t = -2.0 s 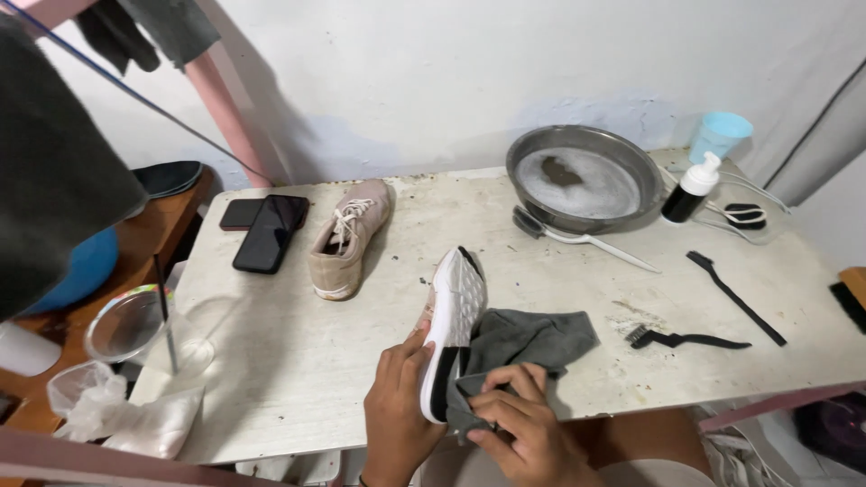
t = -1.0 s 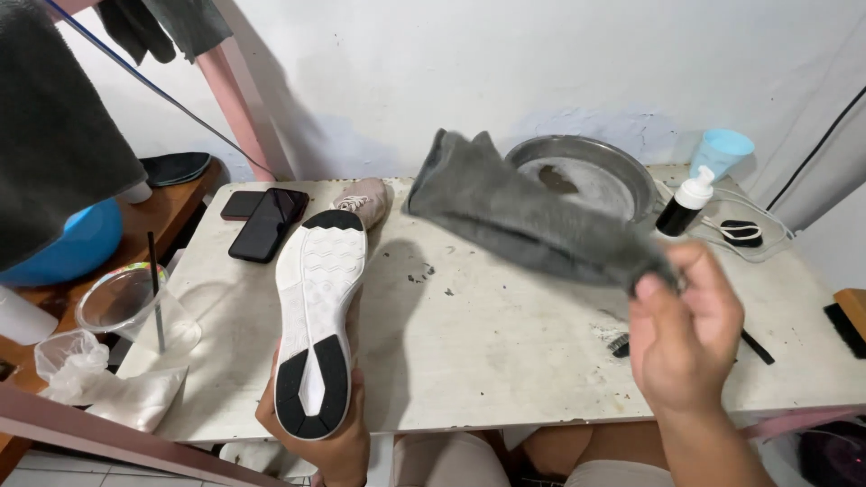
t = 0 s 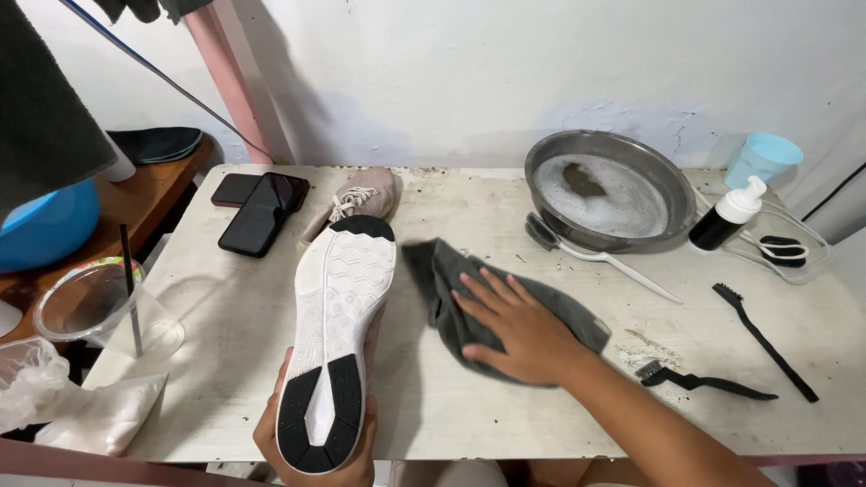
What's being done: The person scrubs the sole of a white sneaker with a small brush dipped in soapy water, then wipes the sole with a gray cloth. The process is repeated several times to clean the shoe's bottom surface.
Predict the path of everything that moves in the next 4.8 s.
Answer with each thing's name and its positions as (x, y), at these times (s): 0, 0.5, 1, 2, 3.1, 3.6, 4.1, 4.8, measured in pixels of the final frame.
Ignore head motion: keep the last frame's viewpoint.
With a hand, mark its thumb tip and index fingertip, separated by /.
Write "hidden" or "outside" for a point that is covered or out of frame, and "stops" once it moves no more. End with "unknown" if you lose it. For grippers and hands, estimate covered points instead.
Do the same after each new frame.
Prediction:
sneaker with white and black sole: (337, 338) (333, 341) (340, 334) (459, 351) (465, 353) (465, 354) (474, 376) (495, 410)
gray cloth: (501, 311) (491, 358) (482, 342) (540, 307) stops
small black brush: (704, 383) (704, 383) (704, 383) (725, 386) (721, 400) stops
left hand: (373, 405)/(296, 365) (372, 404)/(291, 365) (380, 398)/(304, 364) (452, 411)/(428, 362) (468, 415)/(438, 359) (472, 419)/(438, 361) (454, 438)/(434, 375) (462, 468)/(459, 389)
right hand: (460, 351)/(452, 292) (454, 405)/(438, 345) (439, 381)/(426, 330) (724, 389)/(715, 377) (721, 403)/(710, 389) (710, 403)/(713, 398) (704, 399)/(714, 412) (707, 412)/(710, 420)

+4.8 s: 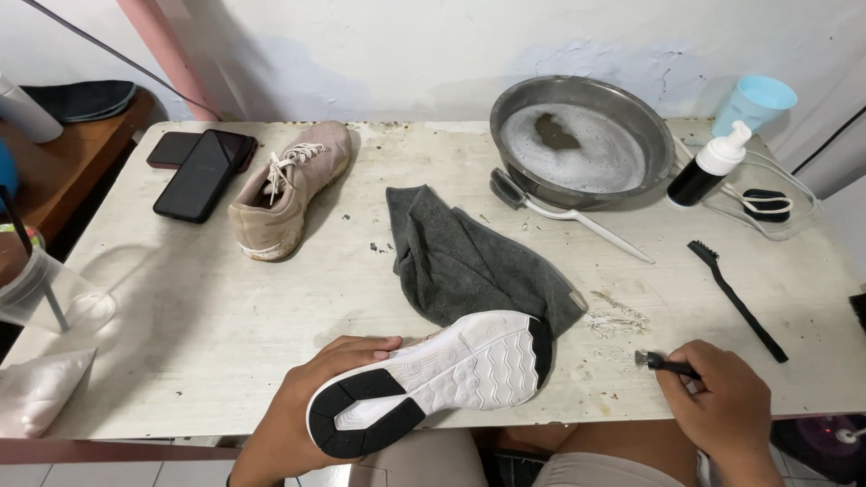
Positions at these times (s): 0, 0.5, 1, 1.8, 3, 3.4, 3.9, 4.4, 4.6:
sneaker with white and black sole: (430, 379) (428, 378) (429, 375) (493, 405) (515, 419) (512, 425) stops
small black brush: (677, 367) (677, 366) (677, 366) (601, 407) (549, 465) (555, 411) (533, 445) (536, 462) (546, 419)
left hand: (392, 439)/(390, 358) (393, 439)/(390, 356) (390, 437)/(390, 356) (449, 459)/(457, 410) (472, 445)/(466, 442) (461, 443)/(460, 437) (455, 442)/(453, 437) (470, 443)/(466, 441) (454, 447)/(457, 435)
right hand: (671, 372)/(673, 380) (670, 370)/(675, 379) (670, 371)/(674, 379) (614, 414)/(615, 398) (536, 447)/(550, 444) (547, 416)/(559, 414) (544, 429)/(546, 422) (536, 432)/(548, 422) (550, 412)/(557, 407)

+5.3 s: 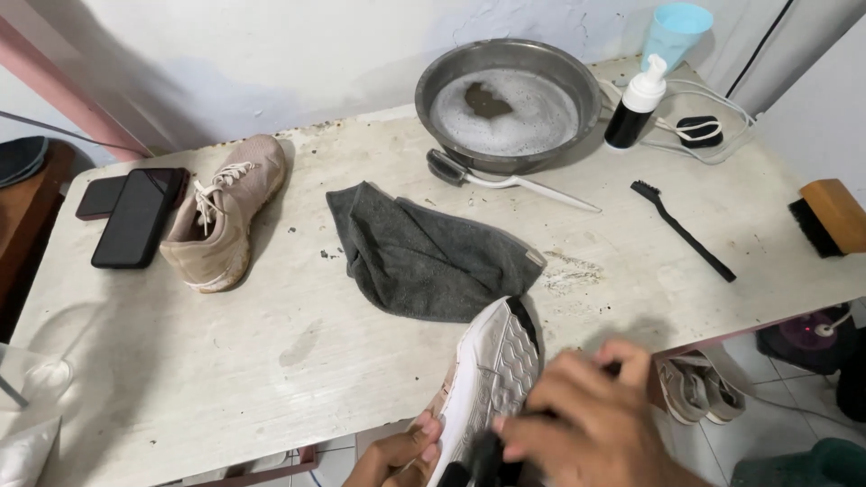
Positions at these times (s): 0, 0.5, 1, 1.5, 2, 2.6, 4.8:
small black brush: (507, 440) (525, 425) (509, 407) (499, 420) (484, 418) (517, 340) (502, 429)
left hand: (425, 432)/(436, 418) (427, 433)/(435, 424) (425, 439)/(431, 420) (437, 427)/(427, 419) (436, 417)/(431, 436) (433, 419)/(429, 419) (445, 438)/(443, 434)
right hand: (503, 422)/(502, 404) (488, 404)/(498, 404) (482, 394)/(486, 396) (485, 406)/(479, 410) (488, 385)/(488, 392) (505, 360)/(514, 354) (521, 373)/(522, 389)

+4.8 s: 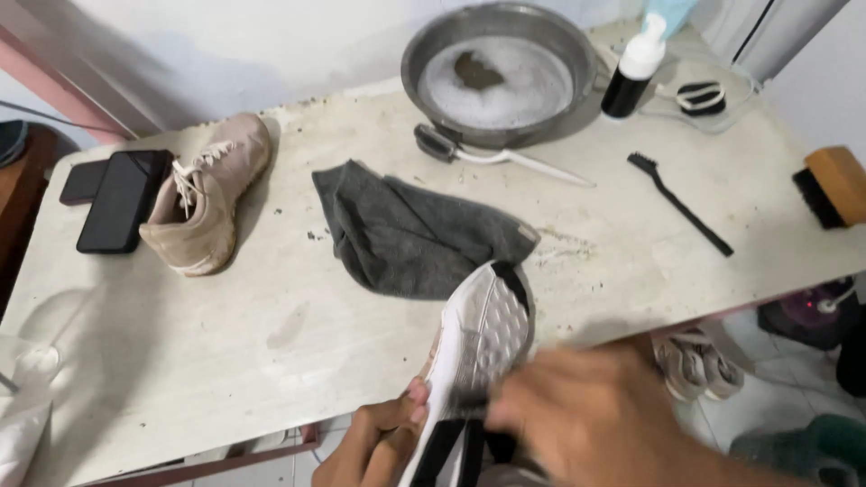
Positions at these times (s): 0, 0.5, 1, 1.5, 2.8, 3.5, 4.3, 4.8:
sneaker with white and black sole: (470, 372) (442, 399) (409, 391) (361, 402) (337, 374) (325, 373) (339, 386) (364, 373)
gray cloth: (417, 235) (417, 235) (392, 236) (409, 379) (510, 287) (534, 314) (613, 355) (693, 362)
small black brush: (484, 402) (616, 221) (636, 225) stops
left hand: (433, 411)/(430, 407) (323, 466)/(340, 437) (347, 426)/(354, 406) (344, 469)/(353, 408) (283, 420)/(293, 391) (267, 426)/(271, 398) outside/(288, 402) (319, 442)/(308, 396)
right hand: (507, 346)/(508, 362) (621, 230)/(614, 202) (497, 224)/(500, 230) (406, 414)/(392, 358) (575, 261)/(589, 216) (658, 344)/(643, 345) (696, 328)/(702, 293) (786, 313)/(780, 301)

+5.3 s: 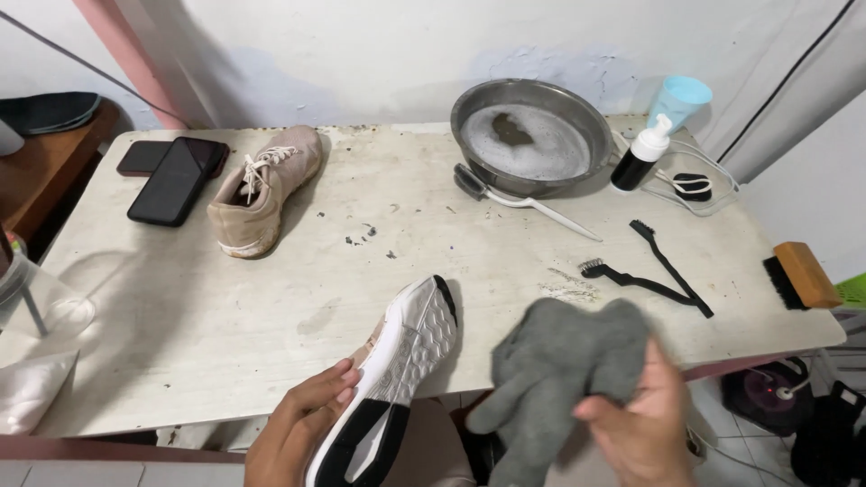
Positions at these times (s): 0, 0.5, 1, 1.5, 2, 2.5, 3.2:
sneaker with white and black sole: (390, 379) (388, 381) (385, 385) (383, 391) (383, 387) (375, 386) (413, 383)
gray cloth: (562, 376) (435, 366) (425, 373) (430, 382) (430, 371) (520, 375) (581, 390)
left hand: (347, 444)/(360, 392) (370, 422)/(364, 409) (363, 430)/(372, 414) (355, 433)/(353, 435) (352, 427)/(353, 430) (304, 422)/(309, 401) (387, 445)/(365, 390)
right hand: (584, 399)/(603, 318) (421, 420)/(450, 387) (406, 373)/(432, 392) (386, 392)/(417, 410) (380, 407)/(411, 422) (552, 326)/(542, 314) (578, 376)/(579, 364)

